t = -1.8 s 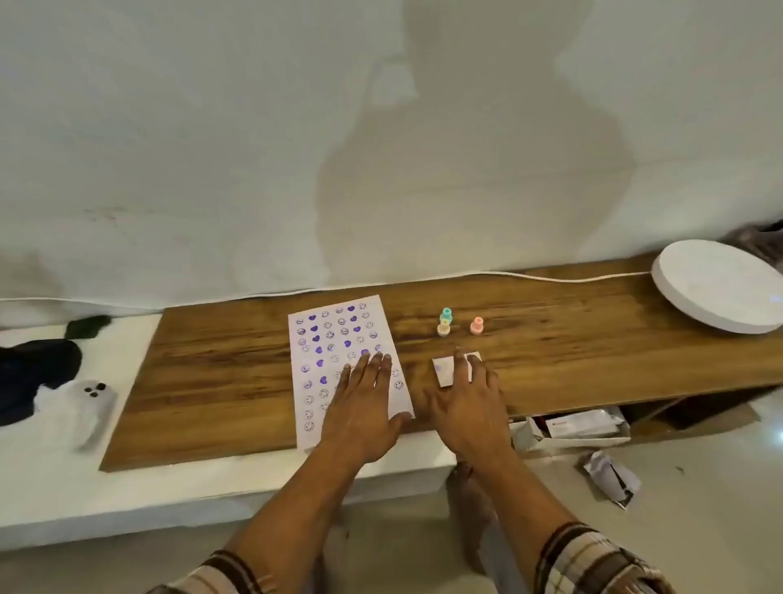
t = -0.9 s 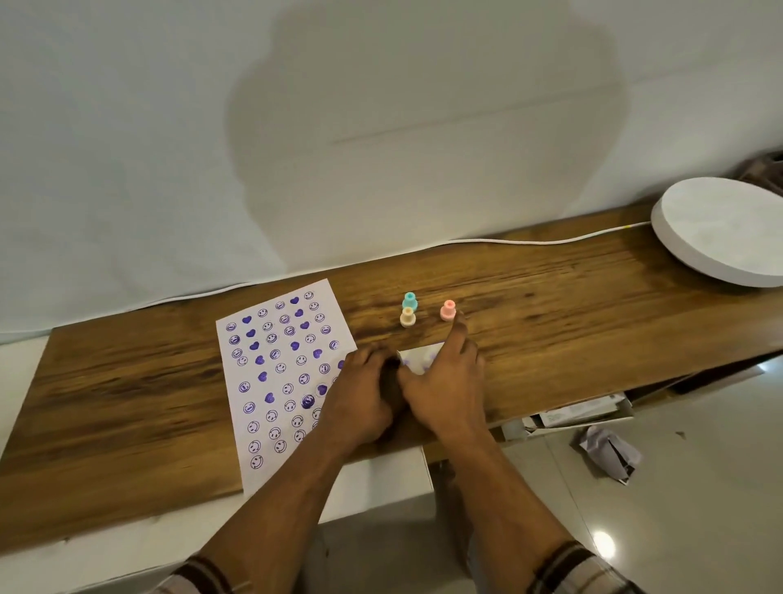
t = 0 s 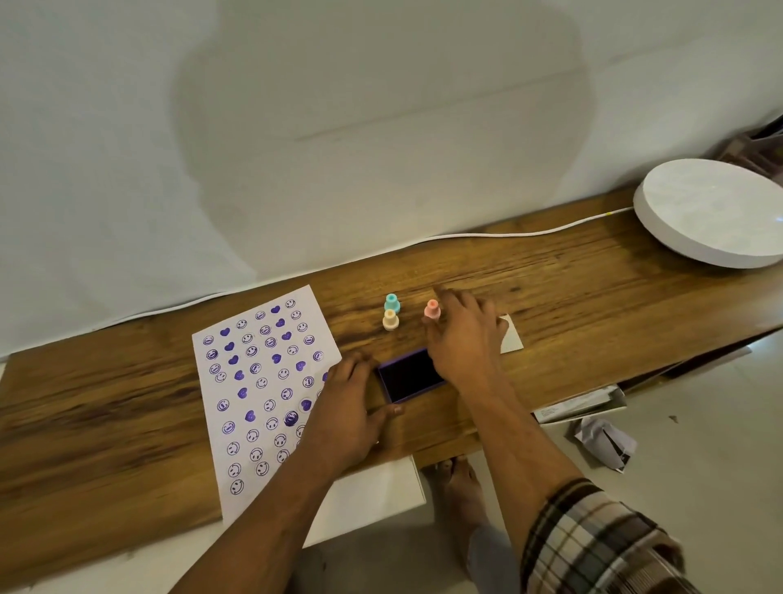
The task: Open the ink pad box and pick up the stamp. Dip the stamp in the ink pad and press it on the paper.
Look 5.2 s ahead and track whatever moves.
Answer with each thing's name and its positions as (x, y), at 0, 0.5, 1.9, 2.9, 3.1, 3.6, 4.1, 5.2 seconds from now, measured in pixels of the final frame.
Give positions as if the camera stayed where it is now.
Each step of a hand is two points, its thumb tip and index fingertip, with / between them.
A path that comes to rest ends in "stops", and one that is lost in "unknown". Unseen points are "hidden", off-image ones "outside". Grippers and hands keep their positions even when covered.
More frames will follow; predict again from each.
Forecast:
pink stamp: (432, 310) (427, 319) (406, 365) (344, 396) (326, 426) (332, 426) (336, 426) (316, 384)
small pink stamp cap: hidden hidden (230, 391) (217, 393) (221, 392) (223, 392) (223, 394) (298, 387)
left hand: (400, 401)/(376, 354) (401, 376)/(374, 326) (232, 396)/(228, 381) (219, 398)/(215, 383) (222, 397)/(219, 382) (223, 397)/(220, 384) (225, 398)/(222, 384) (296, 397)/(294, 379)
right hand: (429, 314)/(441, 285) (437, 322)/(441, 311) (406, 366)/(407, 348) (339, 404)/(340, 384) (321, 432)/(323, 408) (325, 432)/(330, 407) (335, 436)/(331, 412) (316, 391)/(317, 368)

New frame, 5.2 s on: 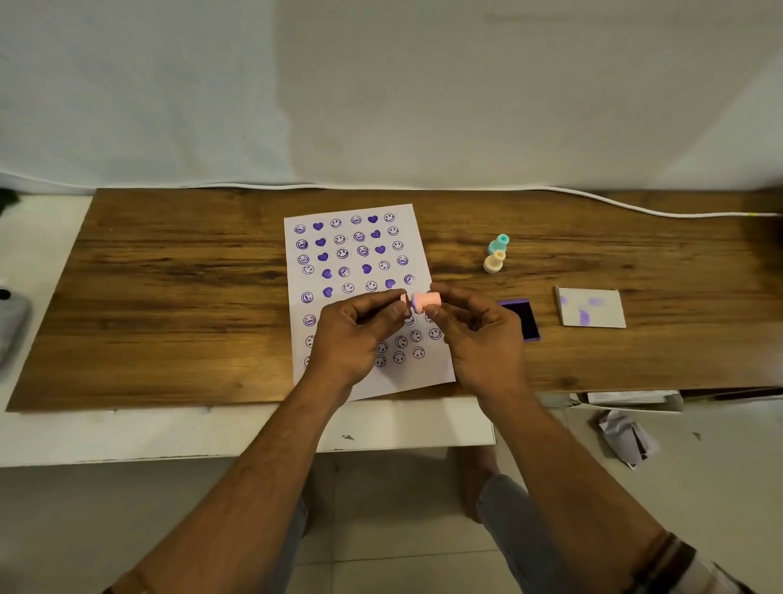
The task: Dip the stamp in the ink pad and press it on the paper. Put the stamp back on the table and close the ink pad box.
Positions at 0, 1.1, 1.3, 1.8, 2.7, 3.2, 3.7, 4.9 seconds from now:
white ink pad lid: (590, 307) (590, 307) (590, 307) (590, 307) (576, 297) (499, 320) (506, 316) (520, 320)
pink stamp: (426, 301) (470, 280) (491, 280) (494, 277) stops
left hand: (401, 309)/(399, 291) (410, 302)/(403, 277) (405, 310)/(389, 279) (407, 319)/(391, 283) (409, 311)/(395, 277) (391, 307)/(377, 275) (391, 308)/(375, 275) (339, 299)/(314, 271)
right hand: (429, 308)/(433, 286) (478, 284)/(486, 263) (496, 282)/(507, 263) (505, 273)/(519, 252) (543, 290)/(626, 274) (470, 321)/(540, 289) (478, 316)/(550, 290) (401, 314)/(446, 267)

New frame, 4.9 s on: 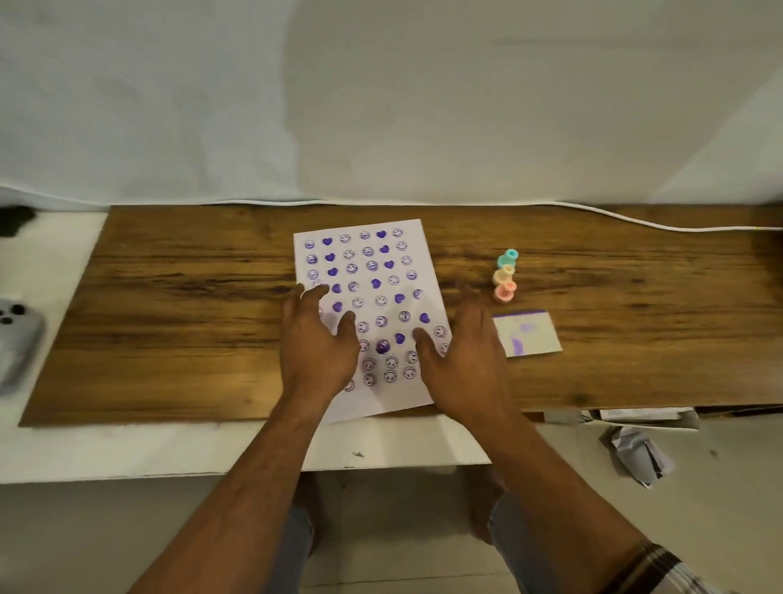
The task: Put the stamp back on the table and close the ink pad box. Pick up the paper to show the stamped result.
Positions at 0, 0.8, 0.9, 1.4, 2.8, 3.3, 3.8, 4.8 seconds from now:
paper with purple stamped smileys and hearts: (371, 317) (370, 297) (374, 298) (455, 256) hidden hidden hidden (368, 321)
left hand: (351, 314)/(326, 287) (306, 293)/(317, 288) (302, 292)/(314, 288) unknown
right hand: (413, 330)/(458, 283) (459, 300)/(462, 283) (471, 295)/(465, 284) outside/(699, 218) unknown

